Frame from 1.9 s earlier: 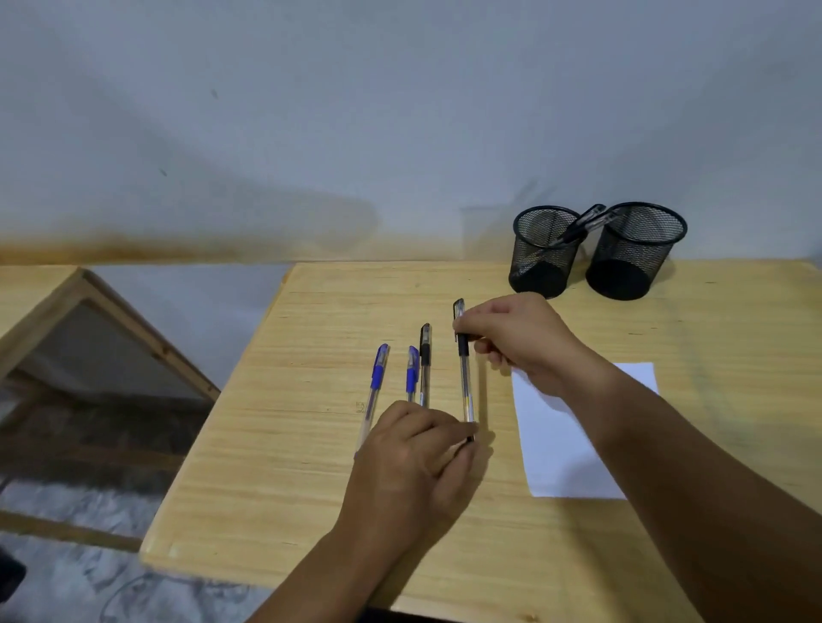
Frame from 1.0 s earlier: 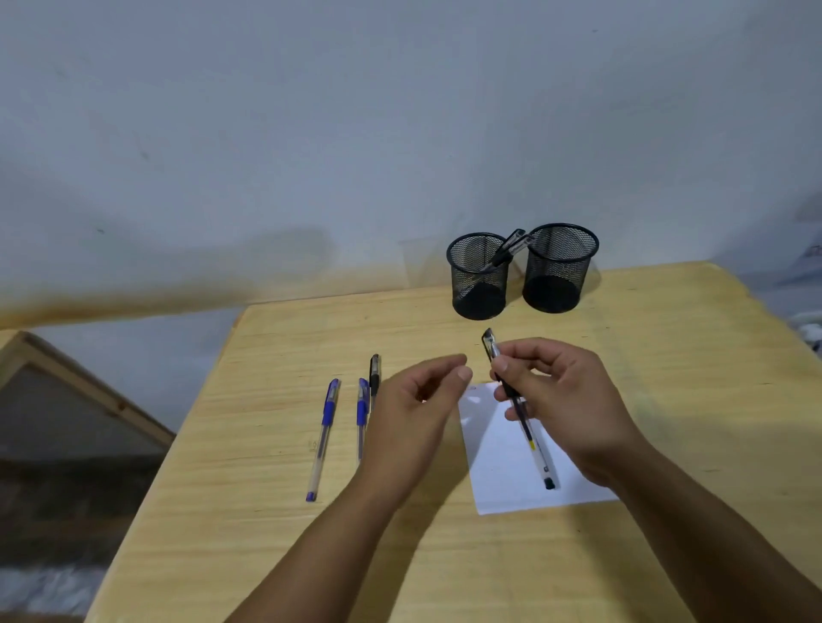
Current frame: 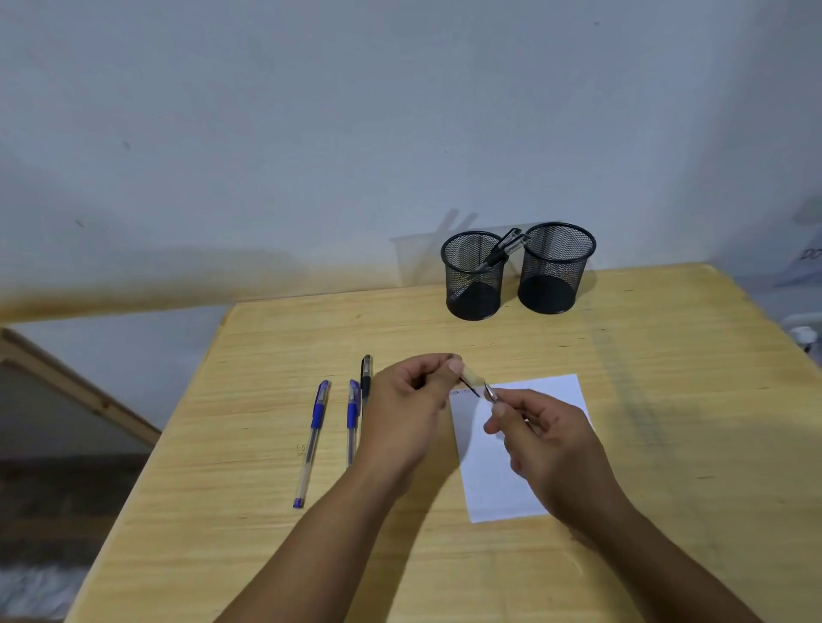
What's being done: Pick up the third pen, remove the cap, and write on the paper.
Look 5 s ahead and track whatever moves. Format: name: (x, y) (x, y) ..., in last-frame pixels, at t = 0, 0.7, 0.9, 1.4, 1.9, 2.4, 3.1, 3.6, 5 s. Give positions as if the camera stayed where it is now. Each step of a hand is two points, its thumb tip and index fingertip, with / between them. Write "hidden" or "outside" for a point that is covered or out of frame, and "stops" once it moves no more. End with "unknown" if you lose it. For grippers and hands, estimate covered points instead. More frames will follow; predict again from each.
black gel pen with clear barrel: (527, 421) (542, 458) (540, 444) (536, 433) (549, 382) (534, 361) stops
clear pen cap with black clip: (469, 380) (419, 378) (407, 377) stops
left hand: (458, 359)/(466, 361) (423, 366)/(422, 366) (452, 409)/(453, 384) (489, 462)/(452, 383) (490, 465)/(453, 384) (488, 461)/(451, 380) (490, 464)/(453, 390) stops
right hand: (502, 408)/(485, 408) (525, 415)/(508, 395) (528, 422)/(505, 386) (530, 405)/(511, 378) (503, 383)/(495, 371) (486, 371)/(487, 367) (481, 383)/(488, 381) (480, 384)/(487, 384) (485, 379)/(494, 379)

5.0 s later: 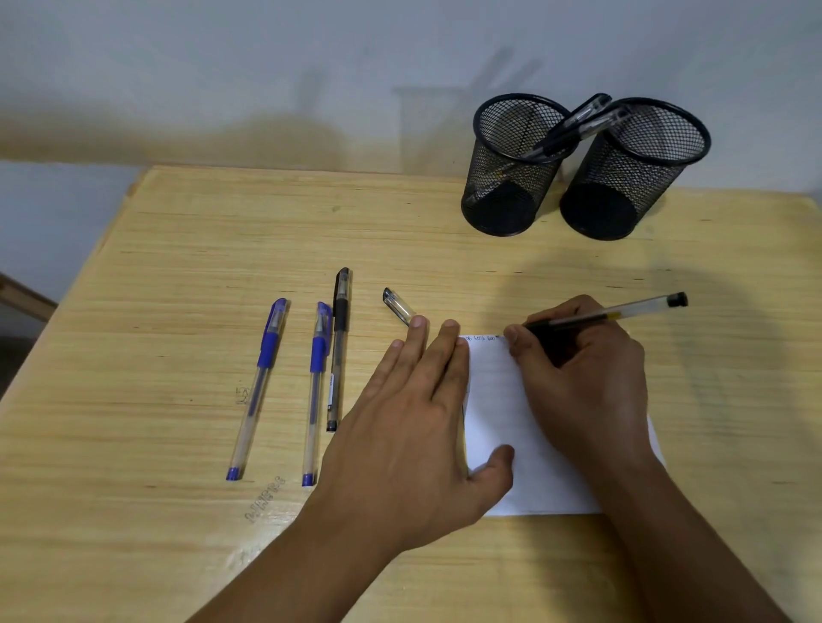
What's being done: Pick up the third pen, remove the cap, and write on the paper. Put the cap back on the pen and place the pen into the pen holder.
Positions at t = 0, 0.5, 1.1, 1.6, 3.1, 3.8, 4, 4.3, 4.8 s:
black gel pen with clear barrel: (596, 317) (608, 315) (647, 318) (681, 386) (639, 448) (663, 232) (644, 150) (597, 139) (533, 146)
clear pen cap with black clip: (398, 306) (398, 306) (398, 306) (399, 319) (500, 441) (644, 325) (672, 181) (668, 144) (640, 131)
left hand: (511, 443)/(465, 331) (511, 443)/(463, 325) (488, 427)/(466, 330) (387, 323)/(410, 307) (484, 453)/(500, 439) (533, 325)/(519, 281) (517, 253)/(463, 195) (538, 230)/(487, 204) (519, 220)/(490, 200)
right hand: (512, 325)/(525, 328) (519, 323)/(534, 326) (559, 317)/(561, 315) (582, 383)/(591, 376) (541, 455)/(559, 462) (653, 272)/(661, 261) (687, 179)/(681, 171) (631, 127)/(629, 127) (543, 145)/(544, 122)

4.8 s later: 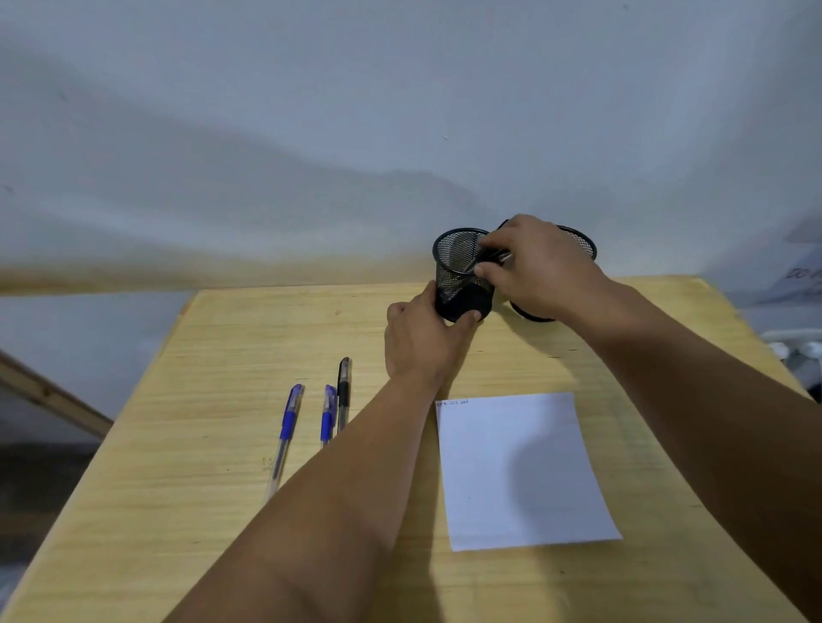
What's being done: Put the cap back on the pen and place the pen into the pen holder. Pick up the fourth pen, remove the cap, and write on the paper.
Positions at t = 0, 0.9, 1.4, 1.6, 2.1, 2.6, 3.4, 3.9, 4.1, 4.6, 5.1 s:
clear pen cap with black clip: (540, 251) (508, 238) stops
black gel pen with barcode label: (343, 397) (343, 397) (350, 418) (375, 412) (485, 456) (509, 467) (542, 485) (569, 418) (552, 393) (547, 378) (547, 378)
clear pen cap with black clip: (344, 370) (344, 370) (338, 374) (346, 373) (431, 431) (455, 442) (394, 380) stops
left hand: (474, 312)/(453, 298) (349, 354)/(351, 344) (339, 367)/(340, 362) (345, 363)/(340, 360) (422, 432)/(428, 422) (450, 443)/(462, 435) (389, 385)/(397, 377) (476, 477)/(445, 391) stops
right hand: (477, 265)/(479, 248) (355, 426)/(362, 419) (355, 459)/(361, 427) (395, 453)/(393, 414) (492, 472)/(480, 458) (470, 458)/(478, 459) (534, 446)/(518, 421) (515, 405)/(515, 386) (509, 383)/(504, 382) (505, 374)/(501, 378) (493, 385)/(500, 385)

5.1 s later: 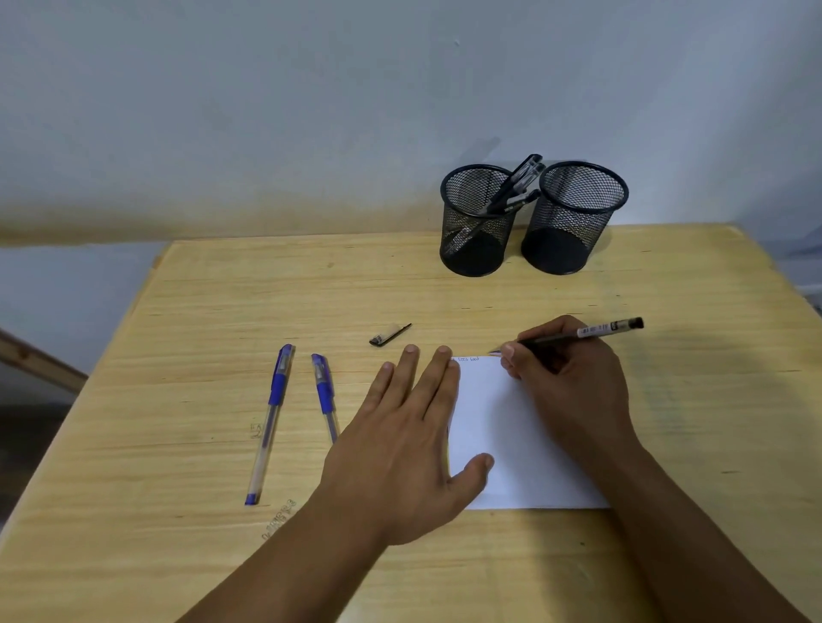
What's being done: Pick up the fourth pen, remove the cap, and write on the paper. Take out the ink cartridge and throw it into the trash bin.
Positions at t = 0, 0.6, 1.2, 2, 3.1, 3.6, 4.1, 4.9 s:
black gel pen with barcode label: (569, 337) (562, 340) (569, 336) (597, 361) (673, 375) (739, 423) outside outside
clear pen cap with black clip: (389, 334) (389, 334) (389, 334) (389, 334) (510, 355) (619, 396) (767, 458) outside
left hand: (486, 449)/(454, 350) (488, 449)/(456, 350) (488, 448)/(456, 349) (485, 434)/(441, 338) (496, 360)/(517, 351) (596, 397)/(627, 392) (755, 452)/(787, 452) outside
right hand: (507, 345)/(514, 344) (502, 349)/(513, 351) (507, 344)/(518, 345) (522, 362)/(534, 368) (596, 365)/(602, 358) (660, 410)/(693, 408) outside outside

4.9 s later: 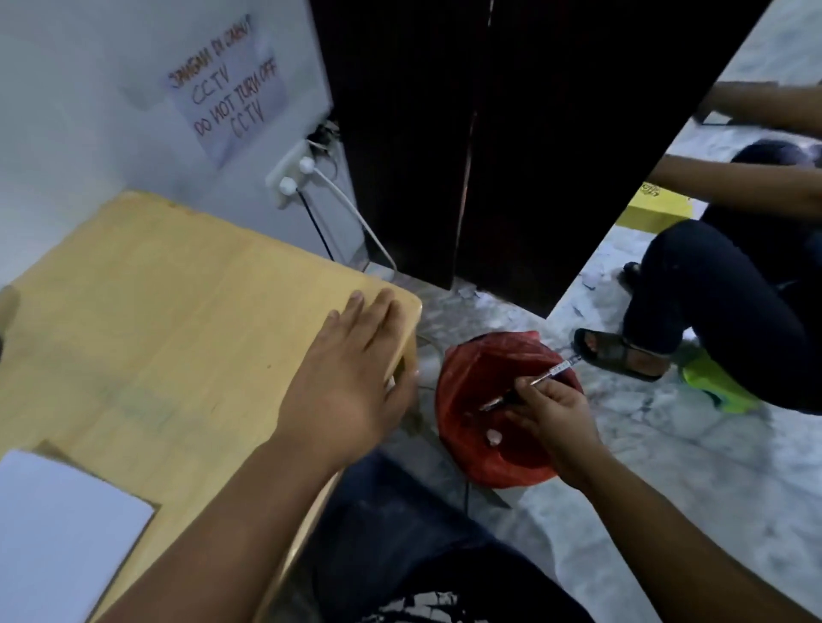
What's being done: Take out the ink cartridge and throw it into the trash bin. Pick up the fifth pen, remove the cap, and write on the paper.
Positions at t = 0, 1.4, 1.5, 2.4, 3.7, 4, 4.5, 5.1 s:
blue gel pen: outside outside outside outside outside outside (28, 599) outside
left hand: (414, 363)/(393, 301) (108, 434)/(106, 386) outside/(5, 454) outside outside outside outside outside
right hand: (518, 380)/(510, 390) (325, 313)/(311, 303) (245, 342)/(224, 337) outside outside outside outside outside

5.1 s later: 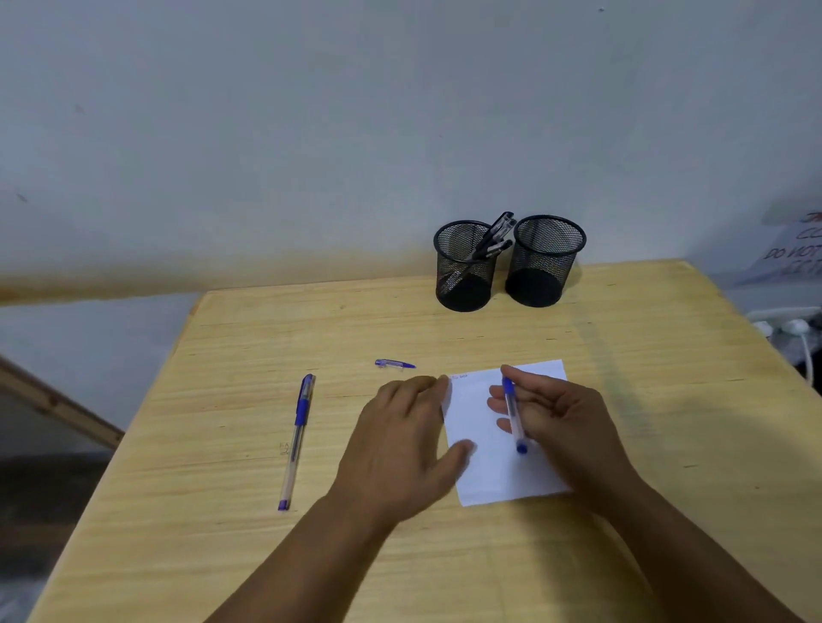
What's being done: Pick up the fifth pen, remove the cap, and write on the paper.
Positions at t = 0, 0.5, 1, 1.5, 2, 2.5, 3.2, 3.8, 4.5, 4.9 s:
blue gel pen: (514, 411) (536, 336) (539, 344) (541, 358) (535, 359) (532, 359) (534, 358) (537, 359) (536, 358) (559, 353)
left hand: (466, 441)/(446, 382) (469, 446)/(444, 382) (472, 454)/(447, 383) (480, 477)/(449, 378) (490, 496)/(448, 376) stops
right hand: (518, 406)/(498, 373) (494, 353)/(487, 354) (496, 365)/(490, 363) (492, 373)/(494, 363) (487, 372)/(492, 374) (483, 371)/(491, 372) (486, 374)/(493, 372) (488, 372)/(496, 372) (487, 371)/(495, 371) (505, 359)/(508, 361)

